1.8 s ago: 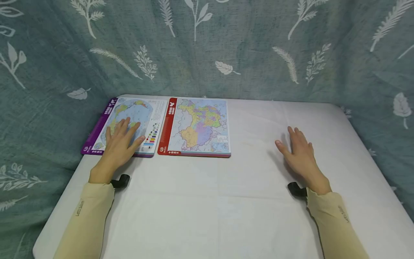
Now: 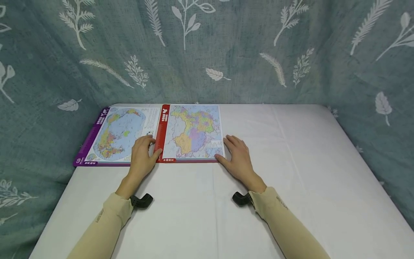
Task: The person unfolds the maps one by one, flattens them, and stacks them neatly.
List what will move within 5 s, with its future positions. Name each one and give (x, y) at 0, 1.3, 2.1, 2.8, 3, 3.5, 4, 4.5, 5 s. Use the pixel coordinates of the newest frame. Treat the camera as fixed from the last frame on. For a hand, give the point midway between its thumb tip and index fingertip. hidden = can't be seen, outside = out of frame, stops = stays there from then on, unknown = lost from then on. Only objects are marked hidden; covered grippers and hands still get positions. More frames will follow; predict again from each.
red-edged folding China map: (190, 133) (194, 132) (201, 128) (209, 128) (211, 128) (221, 130) (224, 129) (227, 129) (231, 129)
right hand: (225, 146) (229, 145) (240, 144) (253, 145) (258, 145) (273, 145) (282, 144) (293, 145) (306, 145)

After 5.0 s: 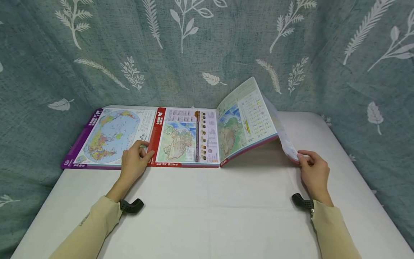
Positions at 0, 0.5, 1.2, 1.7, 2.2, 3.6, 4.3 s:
red-edged folding China map: (226, 133) (230, 133) (236, 134) (241, 135) (242, 137) stops
left hand: (158, 147) (158, 147) (158, 147) (158, 147) (158, 147) (148, 143) (127, 140)
right hand: (300, 151) (313, 152) (326, 155) (334, 156) (338, 161) (304, 149) (271, 146)

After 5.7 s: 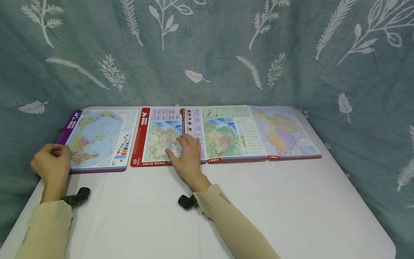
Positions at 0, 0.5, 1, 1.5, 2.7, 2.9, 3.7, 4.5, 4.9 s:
purple-edged folding world map: (97, 139) (97, 139) (95, 139) (97, 139) (126, 135) (133, 137) (158, 135) (165, 133) (166, 133)
left hand: (73, 145) (62, 154) (60, 157) (61, 157) (95, 152) (102, 153) (131, 154) (137, 154) (136, 154)
right hand: (178, 143) (153, 153) (134, 163) (135, 158) (161, 150) (168, 150) (192, 150) (200, 151) (202, 148)

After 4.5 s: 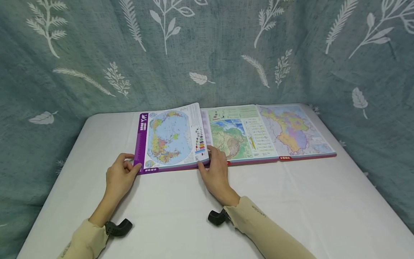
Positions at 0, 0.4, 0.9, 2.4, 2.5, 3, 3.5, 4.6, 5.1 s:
purple-edged folding world map: (172, 139) (173, 139) (180, 132) (200, 131) (204, 131) (211, 130) (217, 128) (226, 129) (229, 132)
right hand: (208, 154) (210, 151) (222, 146) (255, 144) (258, 144) (274, 144) (288, 144) (317, 143) (320, 144)

